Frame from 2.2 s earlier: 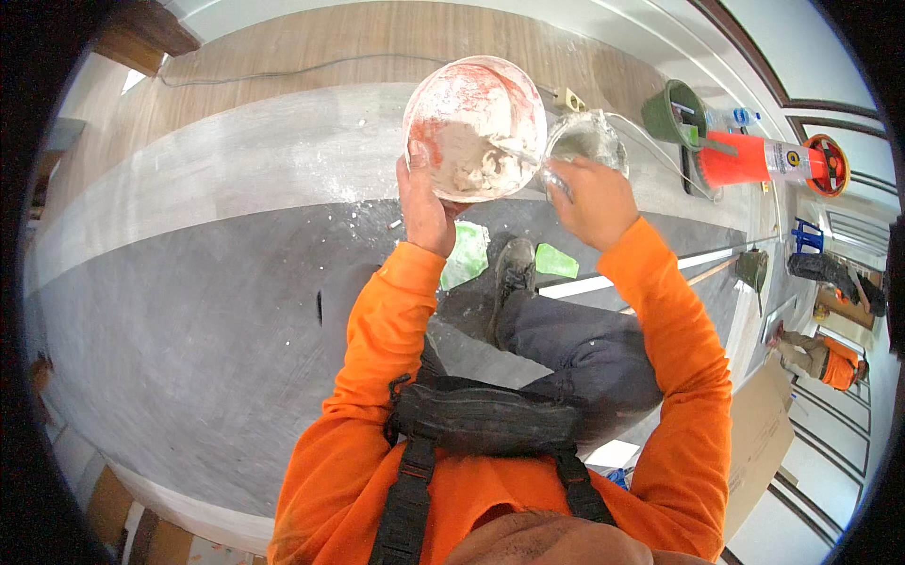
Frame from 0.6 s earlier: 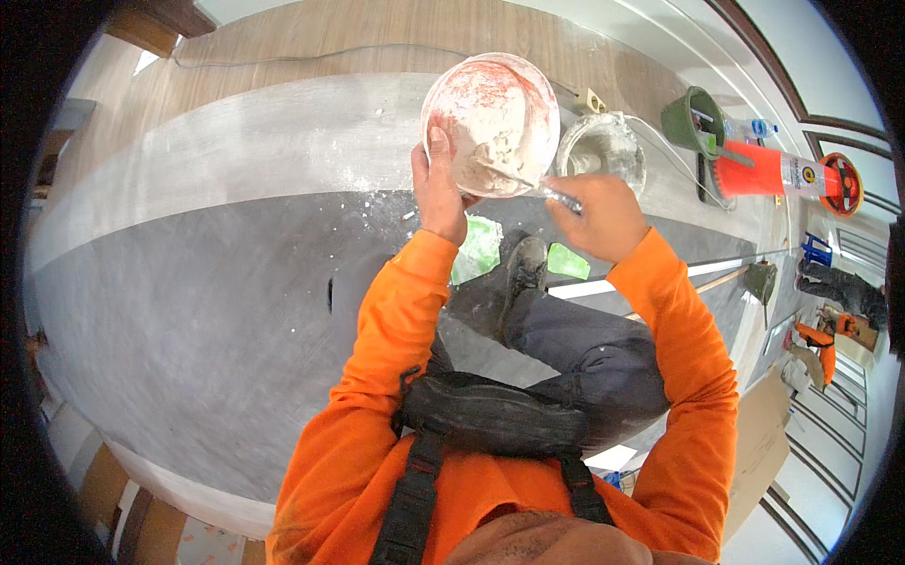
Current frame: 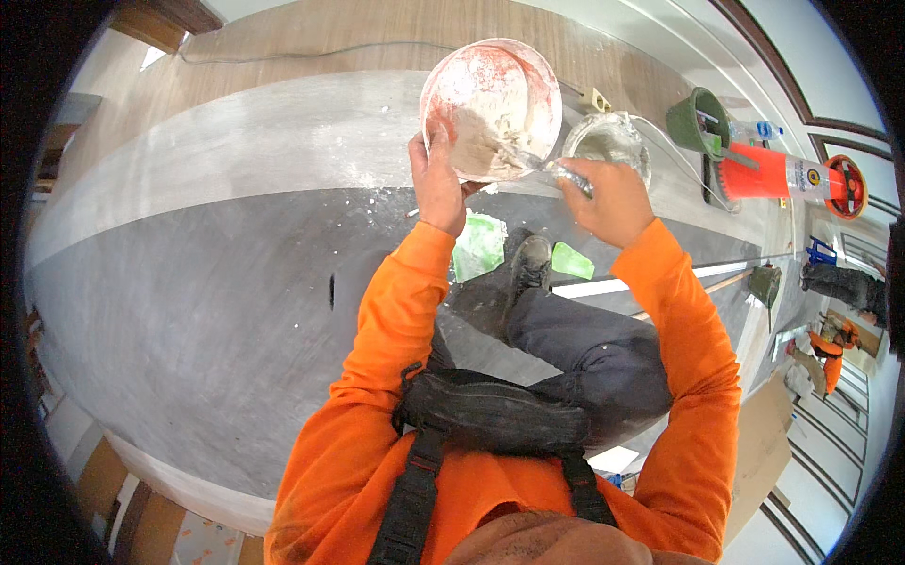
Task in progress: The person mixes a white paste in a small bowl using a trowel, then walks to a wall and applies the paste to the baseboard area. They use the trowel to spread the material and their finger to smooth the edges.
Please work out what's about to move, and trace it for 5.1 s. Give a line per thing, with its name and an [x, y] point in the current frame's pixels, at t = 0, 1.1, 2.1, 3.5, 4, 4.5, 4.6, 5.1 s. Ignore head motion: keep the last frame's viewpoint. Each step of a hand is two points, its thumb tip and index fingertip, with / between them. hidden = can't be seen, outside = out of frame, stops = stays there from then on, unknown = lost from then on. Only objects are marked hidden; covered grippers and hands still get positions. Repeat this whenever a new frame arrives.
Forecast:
small red bowl of white paste: [491, 110] [431, 160] [433, 159] [432, 165] [433, 164] [441, 161] stops
metal putty knife: [546, 167] [472, 182] [459, 199] [470, 193] [480, 180] [480, 171] [473, 182] [478, 174]
left hand: [437, 128]/[438, 122] [423, 204]/[405, 179] [429, 205]/[413, 183] [426, 211]/[409, 188] [427, 211]/[412, 187] [436, 204]/[419, 185] stops
right hand: [566, 184]/[566, 170] [486, 196]/[480, 185] [478, 213]/[465, 200] [482, 202]/[476, 191] [498, 193]/[493, 181] [493, 186]/[488, 173] [487, 203]/[481, 190] [493, 199]/[488, 183]

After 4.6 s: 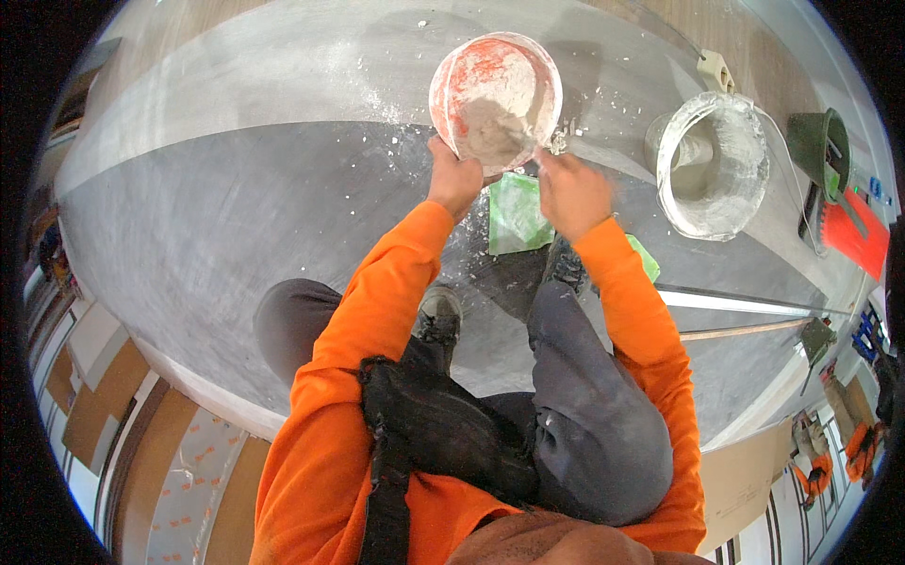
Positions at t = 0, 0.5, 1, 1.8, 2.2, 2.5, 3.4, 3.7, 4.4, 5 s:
metal putty knife: [532, 141] [542, 131] [541, 132] [535, 148] [508, 164] [511, 163] [553, 139] [554, 119] [527, 170] [540, 143]
right hand: [546, 175]/[542, 154] [556, 169]/[553, 145] [552, 165]/[556, 148] [546, 168]/[546, 153] [528, 176]/[526, 162] [520, 178]/[518, 160] [564, 163]/[561, 144] [567, 149]/[564, 126] [545, 192]/[541, 170] [558, 164]/[556, 144]

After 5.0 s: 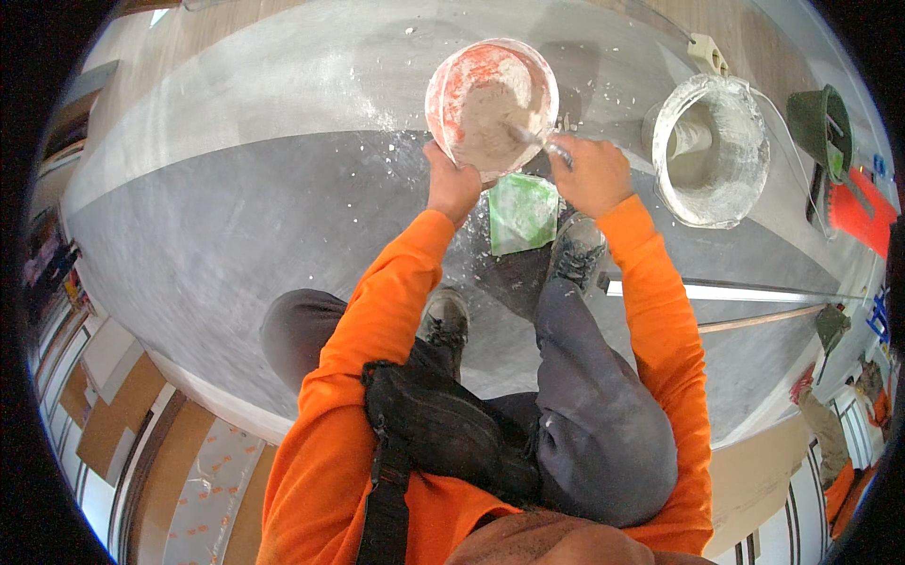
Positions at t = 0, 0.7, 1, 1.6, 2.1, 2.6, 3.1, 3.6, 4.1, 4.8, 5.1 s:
small red bowl of white paste: [492, 109] [491, 106] [496, 105] [496, 107] [489, 107] [480, 108] [474, 108] [475, 108] [475, 110] [501, 98] [506, 98]
metal putty knife: [534, 140] [508, 172] [554, 122] [544, 120] [553, 144] [577, 148] [550, 125] [588, 151] [555, 143] [580, 132] [574, 155]
left hand: [471, 168]/[455, 138] [469, 167]/[453, 138] [470, 166]/[454, 137] [474, 169]/[457, 136] [468, 165]/[451, 132] [461, 156]/[457, 133] [461, 159]/[458, 133] [461, 156]/[465, 137] [459, 155]/[462, 136] [472, 146]/[453, 123] [473, 136]/[458, 121]
right hand: [554, 159]/[551, 140] [532, 186]/[527, 170] [562, 149]/[559, 133] [561, 149]/[557, 126] [566, 162]/[569, 157] [585, 167]/[593, 165] [582, 163]/[561, 135] [615, 188]/[594, 161] [566, 152]/[564, 161] [594, 155]/[598, 136] [584, 172]/[587, 158]

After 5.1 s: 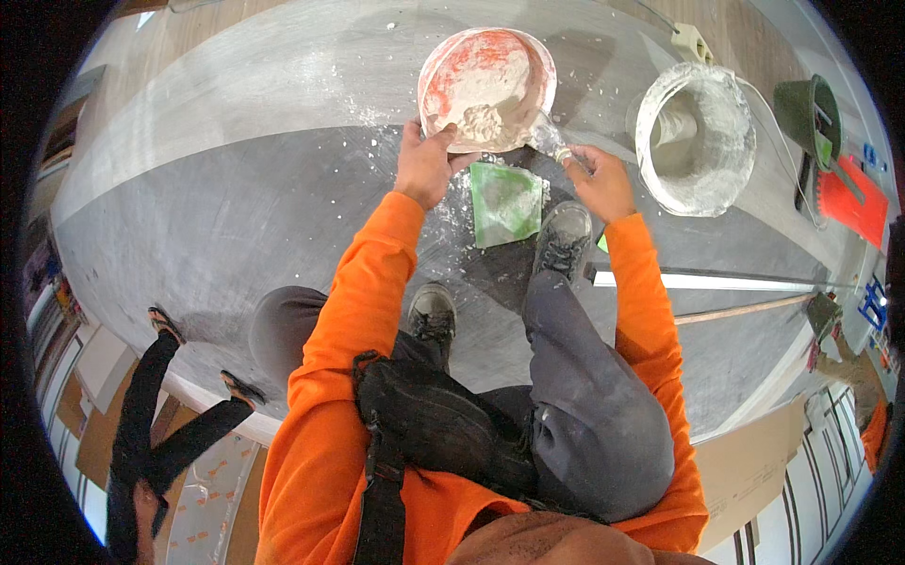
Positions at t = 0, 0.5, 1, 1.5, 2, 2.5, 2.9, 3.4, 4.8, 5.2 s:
small red bowl of white paste: [486, 90] [476, 89] [470, 86] [473, 85] [475, 82] [470, 84] [464, 85] [470, 84] [103, 401] [114, 419]
metal putty knife: [556, 145] [559, 122] [538, 130] [557, 139] [578, 160] [568, 142] [636, 235] [628, 225] hidden hidden
small green plastic scraper: [602, 243] [602, 243] [602, 243] [602, 243] [602, 243] [602, 243] [619, 239] [623, 235] hidden hidden
left hand: [454, 129]/[439, 115] [451, 122]/[439, 118] [432, 111]/[442, 116] [438, 110]/[440, 115] [433, 111]/[443, 116] [431, 110]/[442, 114] [429, 114]/[444, 116] [433, 111]/[442, 118] [117, 439]/[127, 425] [122, 445]/[126, 425]
right hand: [567, 162]/[569, 148] [574, 150]/[572, 138] [570, 163]/[552, 139] [565, 160]/[561, 152] [585, 177]/[584, 174] [593, 174]/[582, 150] [620, 253]/[640, 240] [620, 252]/[643, 228] unknown

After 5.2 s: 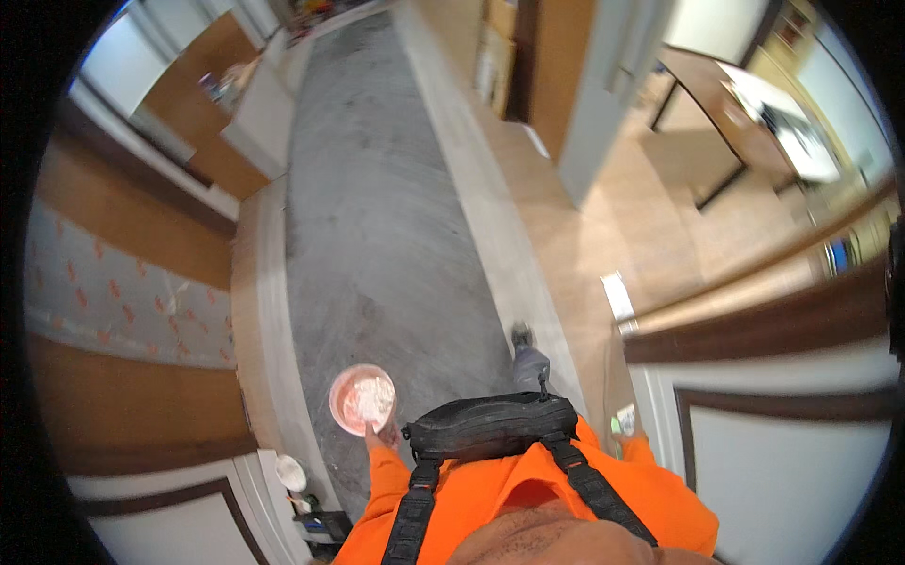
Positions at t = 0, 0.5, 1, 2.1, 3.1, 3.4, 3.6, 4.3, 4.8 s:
small red bowl of white paste: [362, 398] [378, 379] [317, 180] [288, 110] [311, 64] [310, 46] [314, 46] [322, 30] [324, 21]
metal putty knife: [626, 420] [473, 135] [499, 159] [401, 62] [378, 19] [378, 15] [379, 12] [381, 5] outside
small green plastic scraper: [617, 427] [451, 120] [458, 122] [371, 40] [357, 6] [359, 3] [360, 1] outside outside
left hand: [358, 424]/[374, 423] [384, 382]/[399, 376] [310, 194]/[320, 200] [290, 111]/[296, 115] [311, 63]/[316, 66] [309, 47]/[313, 49] [313, 46]/[319, 48] [319, 30]/[322, 31] [320, 22]/[323, 23]
right hand: [605, 428]/[627, 422] [472, 154]/[485, 149] [477, 163]/[504, 166] [392, 66]/[403, 67] [371, 21]/[381, 22] [379, 25]/[389, 26] [381, 20]/[390, 20] [373, 8]/[381, 8] [374, 2]/[381, 1]

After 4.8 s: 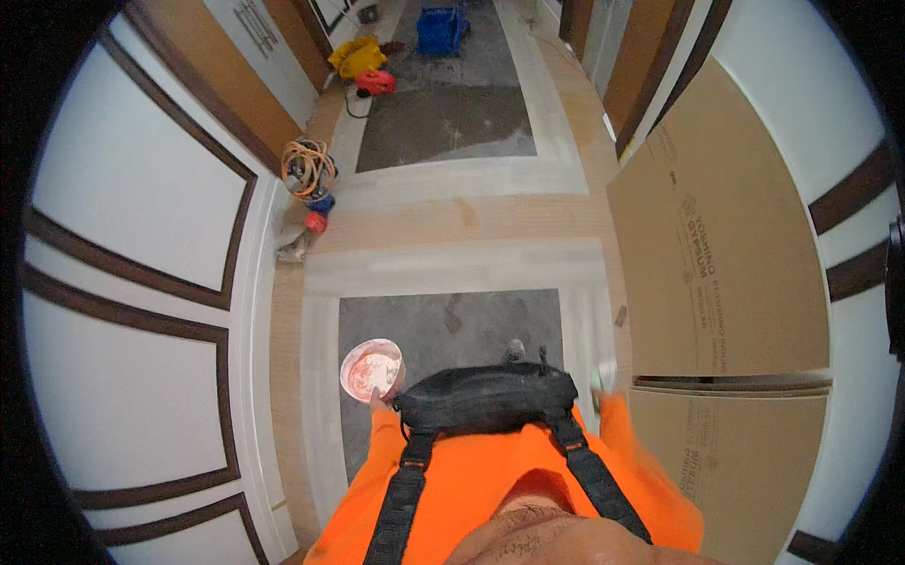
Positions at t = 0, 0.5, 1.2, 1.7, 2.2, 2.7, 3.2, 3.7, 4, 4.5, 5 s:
small red bowl of white paste: [372, 370] [381, 275] [419, 126] [458, 107] [458, 60] [465, 28] outside outside outside outside outside
metal putty knife: [608, 377] [563, 193] [590, 124] [580, 82] [585, 79] [525, 3] outside outside [528, 5] [522, 2] [516, 0]
small green plastic scraper: [597, 384] [555, 201] [582, 127] [575, 85] [578, 80] [522, 6] outside outside [523, 6] [517, 2] outside
left hand: [359, 390]/[374, 391] [384, 281]/[395, 291] [420, 133]/[428, 146] [451, 108]/[457, 120] [460, 59]/[463, 69] [466, 27]/[467, 35] outside outside outside outside outside
right hand: [580, 391]/[599, 389] [551, 202]/[564, 209] [579, 127]/[592, 136] [568, 82]/[578, 89] [578, 79]/[591, 86] [522, 5]/[526, 9] outside outside [520, 4]/[527, 8] outside/[514, 4] outside/[512, 2]

